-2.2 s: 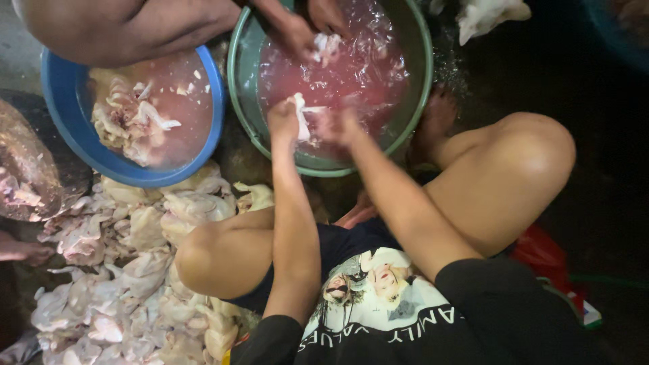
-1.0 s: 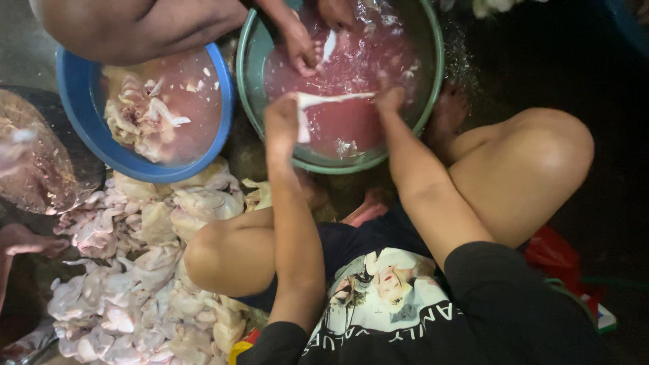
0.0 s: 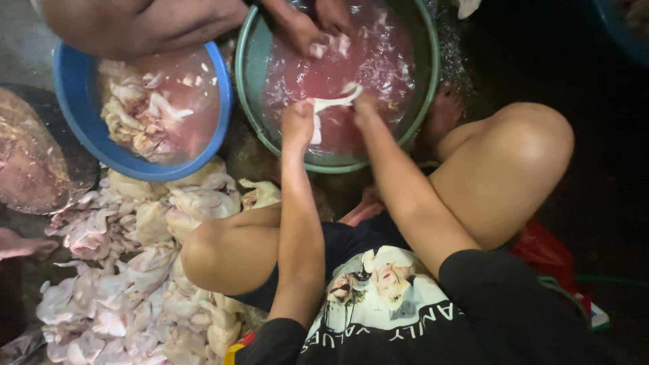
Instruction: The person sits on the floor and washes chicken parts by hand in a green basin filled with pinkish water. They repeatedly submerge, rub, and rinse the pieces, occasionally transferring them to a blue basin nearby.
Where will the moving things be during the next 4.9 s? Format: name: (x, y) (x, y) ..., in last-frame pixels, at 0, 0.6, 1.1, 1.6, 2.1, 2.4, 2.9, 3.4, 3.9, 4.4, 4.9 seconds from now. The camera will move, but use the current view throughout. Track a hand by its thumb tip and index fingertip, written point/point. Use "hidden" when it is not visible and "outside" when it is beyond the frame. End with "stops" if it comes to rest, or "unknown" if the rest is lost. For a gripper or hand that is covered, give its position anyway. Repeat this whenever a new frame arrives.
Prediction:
pale raw chicken piece: (318, 112) (317, 129) (318, 129) (331, 128) (331, 125) (318, 107) (422, 45) hidden hidden hidden hidden
left hand: (313, 94)/(320, 98) (313, 106)/(313, 99) (300, 109)/(292, 108) (334, 110)/(327, 101) (323, 107)/(313, 95) (318, 92)/(313, 83) (340, 102)/(330, 84) (344, 103)/(339, 97) (347, 101)/(340, 97) (296, 94)/(303, 97) (332, 99)/(330, 90)
right hand: (340, 69)/(337, 70) (301, 106)/(294, 112) (323, 108)/(314, 105) (323, 112)/(319, 113) (348, 82)/(341, 99) (319, 100)/(337, 53) (407, 52)/(420, 35) (347, 64)/(361, 38) (334, 100)/(352, 82) (317, 81)/(311, 100) (320, 113)/(315, 80)

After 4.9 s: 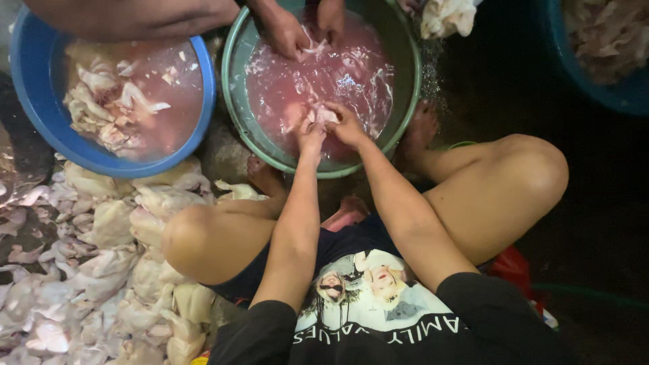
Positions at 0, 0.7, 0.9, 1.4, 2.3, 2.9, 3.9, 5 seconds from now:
pale raw chicken piece: (323, 116) (323, 127) (329, 123) (322, 122) (327, 122) (300, 120) (290, 109) (326, 137)
left hand: (325, 105)/(322, 97) (342, 124)/(339, 109) (346, 121)/(343, 107) (339, 112)/(332, 110) (327, 106)/(336, 104) (288, 104)/(287, 103) (263, 94)/(260, 88) (333, 122)/(329, 119)
right hand: (313, 117)/(310, 86) (325, 103)/(322, 94) (332, 97)/(331, 105) (326, 103)/(322, 114) (328, 91)/(311, 79) (356, 64)/(362, 47) (314, 88)/(315, 117) (324, 118)/(324, 120)

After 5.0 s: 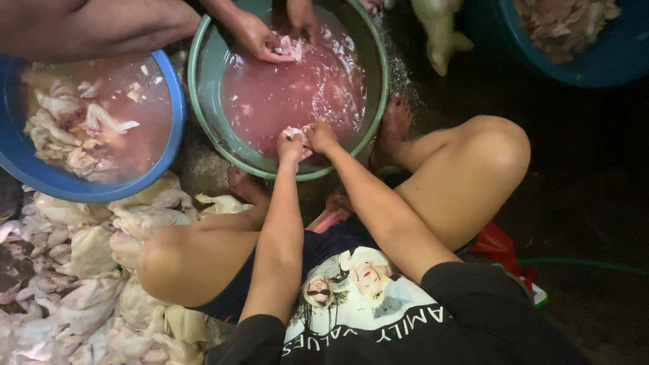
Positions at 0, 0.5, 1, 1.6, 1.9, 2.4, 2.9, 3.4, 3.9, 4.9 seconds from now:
pale raw chicken piece: (298, 139) (302, 140) (315, 125) (296, 137) (296, 135) (289, 125) (285, 129) (295, 128) (291, 133) (297, 133)
left hand: (303, 123)/(300, 120) (315, 128)/(314, 126) (312, 108)/(309, 109) (272, 107)/(292, 105) (287, 99)/(305, 97) (282, 102)/(290, 99) (280, 109)/(287, 105) (298, 115)/(302, 110) (286, 109)/(290, 105) (302, 112)/(296, 113)
right hand: (293, 119)/(294, 122) (292, 120)/(308, 121) (326, 77)/(323, 99) (273, 117)/(267, 115) (284, 107)/(285, 110) (279, 112)/(273, 109) (276, 124)/(274, 121) (286, 129)/(284, 121) (284, 132)/(282, 131) (294, 119)/(298, 122)

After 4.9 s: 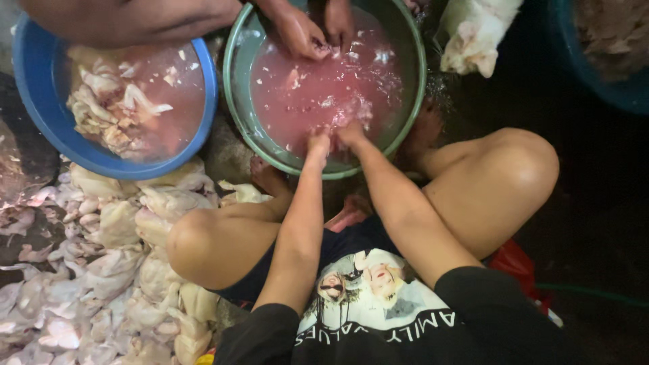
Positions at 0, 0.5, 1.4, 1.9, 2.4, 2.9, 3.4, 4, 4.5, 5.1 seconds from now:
pale raw chicken piece: (325, 132) (328, 133) (323, 131) outside hidden hidden hidden hidden hidden hidden
pale raw chicken piece: hidden hidden hidden hidden hidden (319, 141) (314, 136) (327, 132) (335, 128) (340, 130)
left hand: (331, 112)/(325, 112) (327, 103)/(324, 109) (305, 107)/(311, 112) (344, 131)/(313, 110) (342, 144)/(331, 128) (302, 103)/(327, 116) (305, 111)/(316, 107) (320, 109)/(317, 101) (336, 110)/(342, 118) (344, 108)/(347, 114)
right hand: (323, 119)/(326, 121) (328, 91)/(345, 111) (321, 102)/(323, 113) (546, 44)/(570, 32) (351, 49)/(359, 30) (310, 110)/(302, 115) (303, 127)/(305, 121) (315, 115)/(322, 107) (329, 98)/(335, 102) (351, 90)/(342, 108)

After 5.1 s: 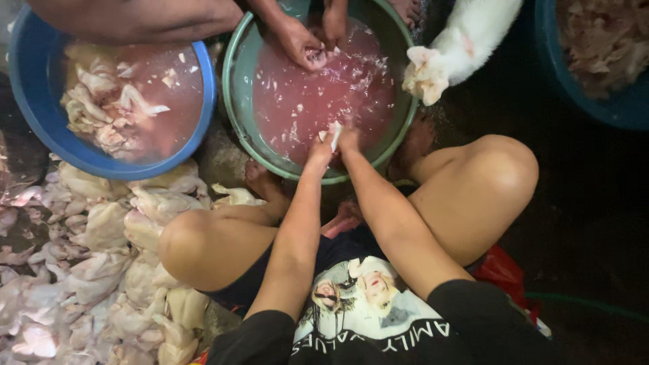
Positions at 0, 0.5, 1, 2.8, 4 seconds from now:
pale raw chicken piece: (334, 134) (325, 121) (320, 128) (610, 32) hidden
left hand: (338, 112)/(341, 119) (328, 106)/(331, 101) (311, 105)/(327, 103) (315, 112)/(307, 115) (316, 108)/(311, 107)
right hand: (345, 95)/(337, 113) (316, 104)/(320, 106) (310, 101)/(305, 106) outside (296, 124)/(295, 128)

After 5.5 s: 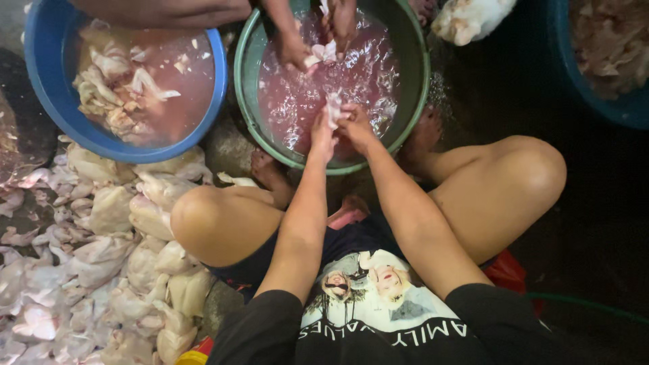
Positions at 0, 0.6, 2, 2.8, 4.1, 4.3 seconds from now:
pale raw chicken piece: (334, 109) (332, 111) (347, 112) (329, 120) outside hidden
left hand: (326, 96)/(326, 93) (319, 96)/(327, 100) (345, 106)/(338, 102) (330, 103)/(318, 105) (340, 107)/(324, 99) (317, 100)/(299, 97)
right hand: (326, 109)/(335, 93) (323, 104)/(319, 94) (343, 92)/(339, 86) (313, 100)/(313, 101) outside outside

